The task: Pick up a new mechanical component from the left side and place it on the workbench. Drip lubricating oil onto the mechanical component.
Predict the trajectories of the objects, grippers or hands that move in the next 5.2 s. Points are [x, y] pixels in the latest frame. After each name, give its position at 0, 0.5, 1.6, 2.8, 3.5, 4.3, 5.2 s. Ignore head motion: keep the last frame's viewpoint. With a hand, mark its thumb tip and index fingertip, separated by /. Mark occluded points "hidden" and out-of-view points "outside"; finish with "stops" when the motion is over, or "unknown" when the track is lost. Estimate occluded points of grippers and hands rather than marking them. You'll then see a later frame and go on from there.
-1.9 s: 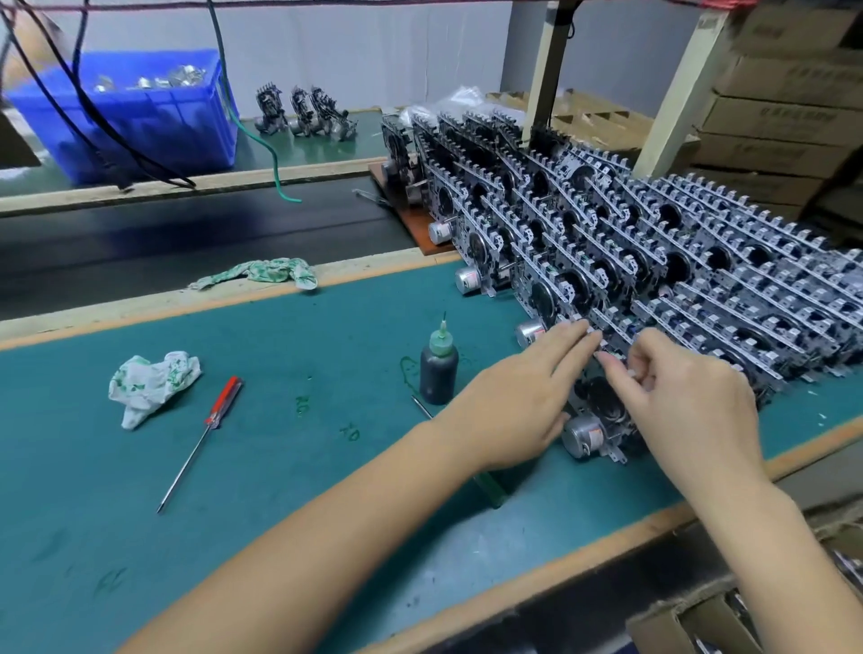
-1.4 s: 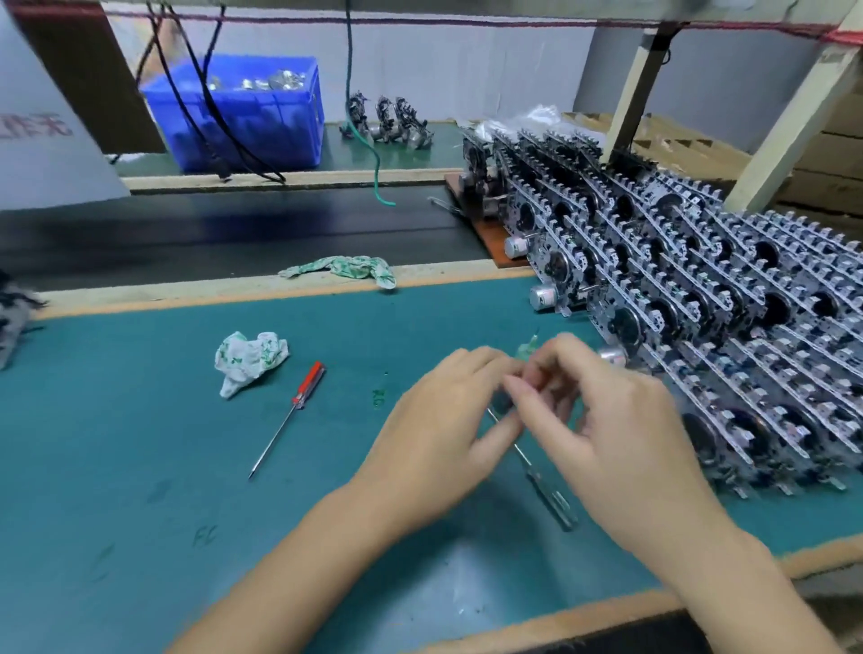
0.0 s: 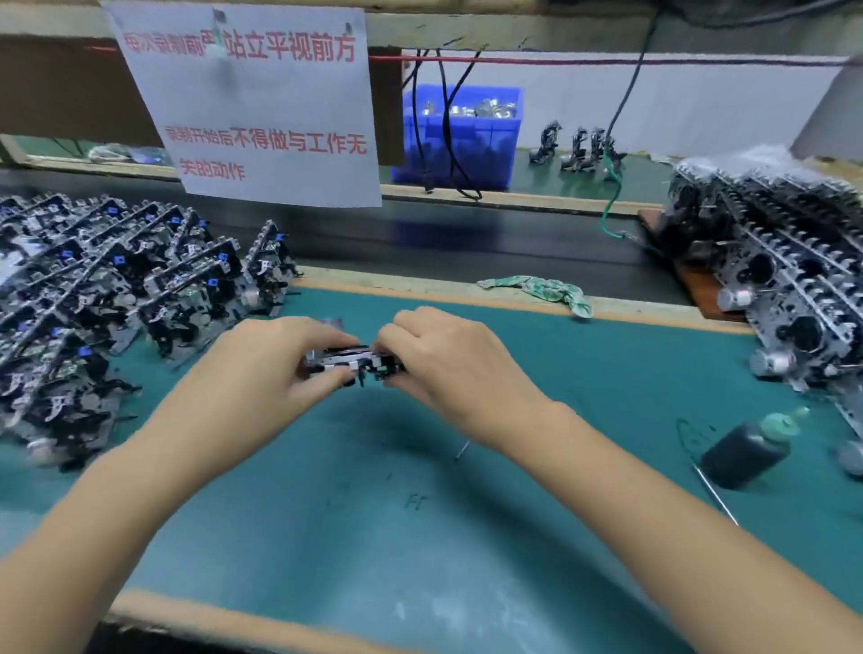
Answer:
metal cassette mechanism with motor: [351, 363] [628, 473] [641, 498] [648, 504] [627, 498] [628, 500] [652, 512]
dark oil bottle with green nozzle: [746, 452] [746, 452] [746, 452] [785, 431] [700, 507] [727, 517] [687, 413]
left hand: [350, 370]/[370, 346] [620, 517]/[620, 495] [628, 563]/[619, 436] [635, 576]/[615, 428] [623, 577]/[609, 425] [623, 581]/[610, 429] [636, 591]/[615, 430]
right hand: [389, 366]/[388, 346] [660, 503]/[675, 523] [712, 491]/[700, 495] [789, 426]/[786, 397] [695, 480]/[667, 492] [727, 500]/[718, 490] [677, 377]/[681, 402]

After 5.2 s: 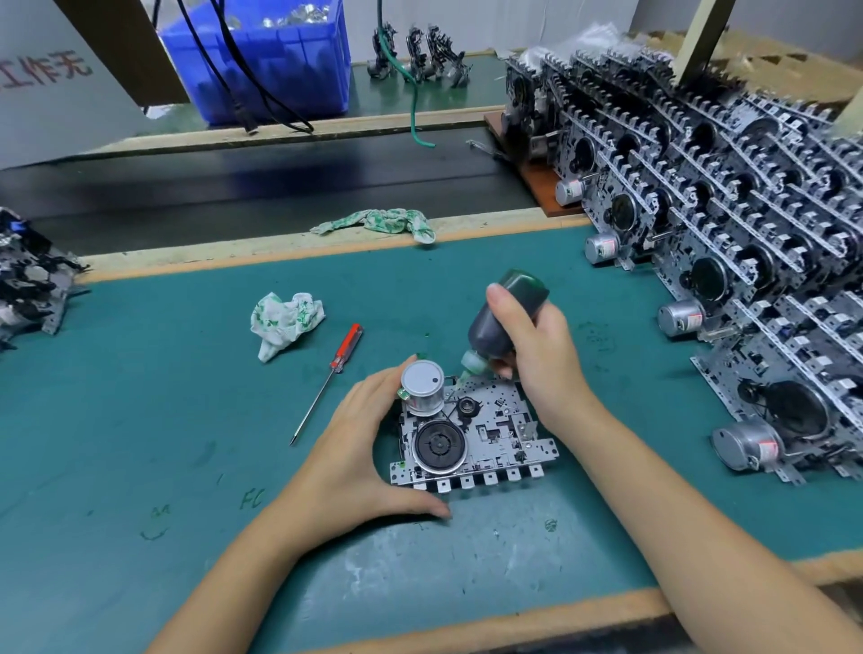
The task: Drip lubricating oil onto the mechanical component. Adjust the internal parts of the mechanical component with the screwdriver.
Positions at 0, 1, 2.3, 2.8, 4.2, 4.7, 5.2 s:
metal cassette mechanism with motor: [472, 432] [472, 431] [405, 359] [403, 356] [447, 415] [419, 433] [416, 406]
left hand: [461, 515]/[433, 359] [463, 493]/[434, 360] [442, 380]/[470, 384] [428, 373]/[450, 342] [433, 367]/[423, 333] [427, 407]/[411, 369] [331, 324]/[483, 354]
right hand: [485, 288]/[492, 312] [483, 289]/[494, 311] [494, 299]/[486, 326] [484, 297]/[480, 325] [477, 328]/[518, 287] [438, 491]/[426, 373] [446, 461]/[383, 451]

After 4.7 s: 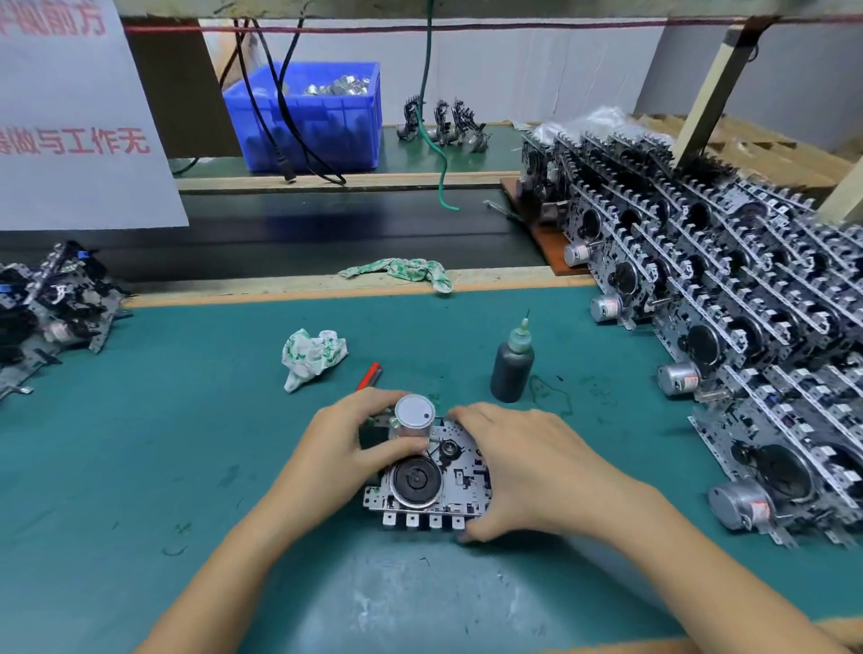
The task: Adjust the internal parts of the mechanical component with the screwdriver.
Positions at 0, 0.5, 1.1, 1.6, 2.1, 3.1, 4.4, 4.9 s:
metal cassette mechanism with motor: [431, 472] [435, 445] [427, 453] [426, 452] [429, 452] [433, 459] [455, 500] [463, 479]
green-handled screwdriver: [548, 454] [548, 454] [542, 481] [538, 501] [526, 492] [574, 520] hidden [565, 435]
left hand: [442, 447]/[429, 410] [367, 366]/[496, 401] [383, 384]/[466, 415] [396, 386]/[472, 415] [391, 387]/[469, 418] [388, 390]/[471, 424] [429, 382]/[463, 481] [456, 563]/[388, 518]
right hand: [446, 530]/[440, 415] [466, 495]/[401, 485] [481, 434]/[492, 452] [466, 455]/[488, 498] [464, 452]/[493, 511] [459, 453]/[535, 509] [497, 538]/[533, 487] [498, 521]/[541, 501]

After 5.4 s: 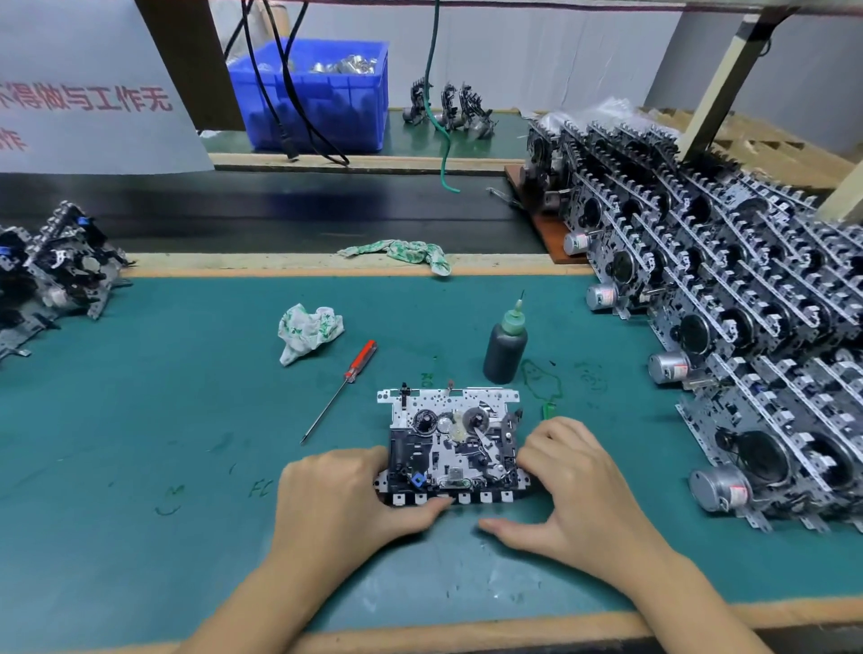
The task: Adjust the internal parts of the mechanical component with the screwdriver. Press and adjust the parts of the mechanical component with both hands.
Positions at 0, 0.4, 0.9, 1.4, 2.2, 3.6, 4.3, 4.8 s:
left hand: [445, 501]/[372, 505] [443, 499]/[369, 500] [450, 524]/[383, 493] [440, 512]/[366, 502] [455, 550]/[390, 514] [405, 419]/[339, 475] [402, 386]/[380, 408] [467, 430]/[470, 426]
right hand: [477, 505]/[533, 487] [474, 502]/[531, 485] [484, 489]/[539, 477] [485, 497]/[538, 483] [480, 487]/[544, 479] [508, 440]/[518, 511] [478, 467]/[488, 424] [482, 428]/[471, 394]

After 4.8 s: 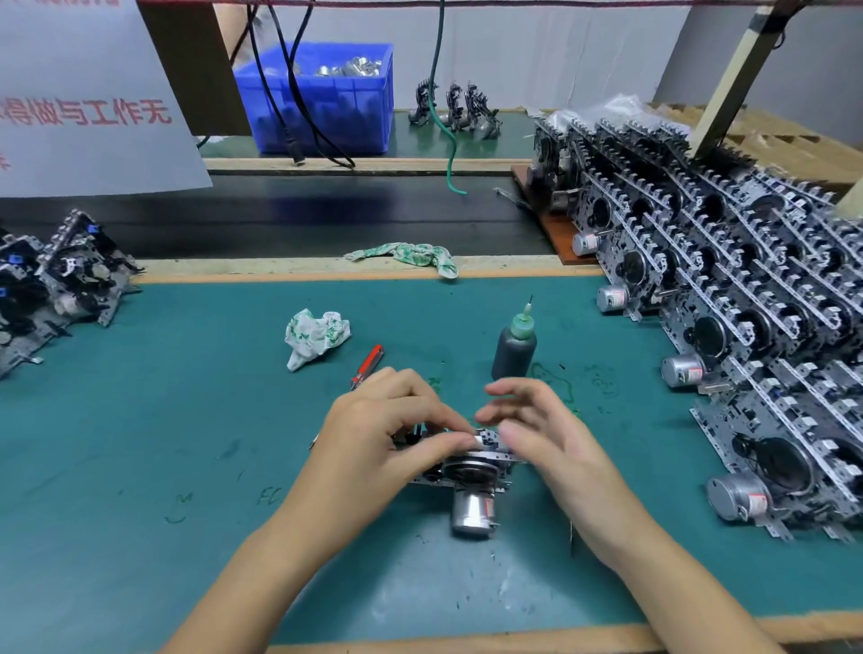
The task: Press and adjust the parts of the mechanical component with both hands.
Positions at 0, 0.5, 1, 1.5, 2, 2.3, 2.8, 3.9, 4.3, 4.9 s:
metal cassette mechanism with motor: [458, 468] [462, 470] [460, 471] [463, 470] [464, 469] [466, 469] [468, 469] [464, 467] [437, 462] [569, 174]
left hand: [476, 439]/[480, 435] [480, 440]/[483, 435] [480, 442]/[485, 432] [480, 442]/[485, 431] [482, 437]/[488, 429] [493, 446]/[491, 430] [483, 441]/[487, 432] [484, 441]/[486, 432] [419, 443]/[413, 444] [563, 102]/[561, 90]
right hand: [492, 437]/[480, 401] [471, 488]/[468, 428] [491, 441]/[483, 399] [465, 484]/[463, 440] [464, 484]/[469, 439] [481, 485]/[483, 426] [482, 488]/[489, 443] [486, 497]/[490, 454] [432, 439]/[481, 419] [573, 110]/[620, 137]

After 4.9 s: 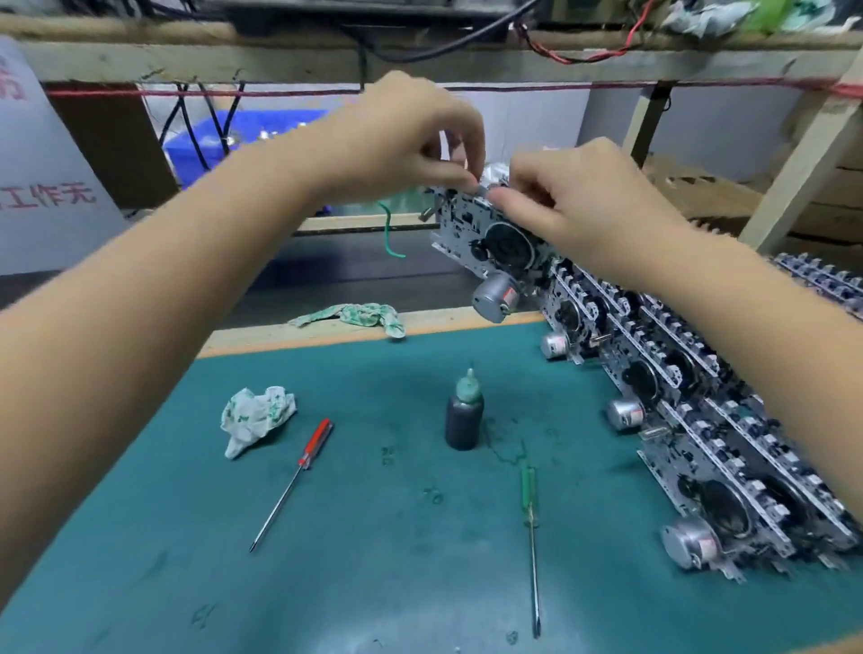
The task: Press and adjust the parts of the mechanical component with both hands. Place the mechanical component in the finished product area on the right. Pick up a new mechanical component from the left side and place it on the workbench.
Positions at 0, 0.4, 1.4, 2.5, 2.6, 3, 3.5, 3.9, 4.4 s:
metal cassette mechanism with motor: [492, 245] [533, 317] stops
metal cassette mechanism with motor: hidden hidden outside outside outside [386, 489] [421, 523] [428, 521] [429, 523]
left hand: [477, 184]/[475, 173] [511, 268]/[516, 264] [222, 413]/[212, 420] outside outside [371, 516]/[376, 519] [419, 599]/[389, 438] [430, 610]/[397, 444] [439, 610]/[407, 472]
right hand: [487, 192]/[531, 215] [524, 271]/[540, 286] [181, 388]/[197, 378] outside outside/[9, 473] [415, 517]/[426, 517] [455, 504]/[461, 493] [470, 486]/[465, 486] [474, 476]/[465, 481]

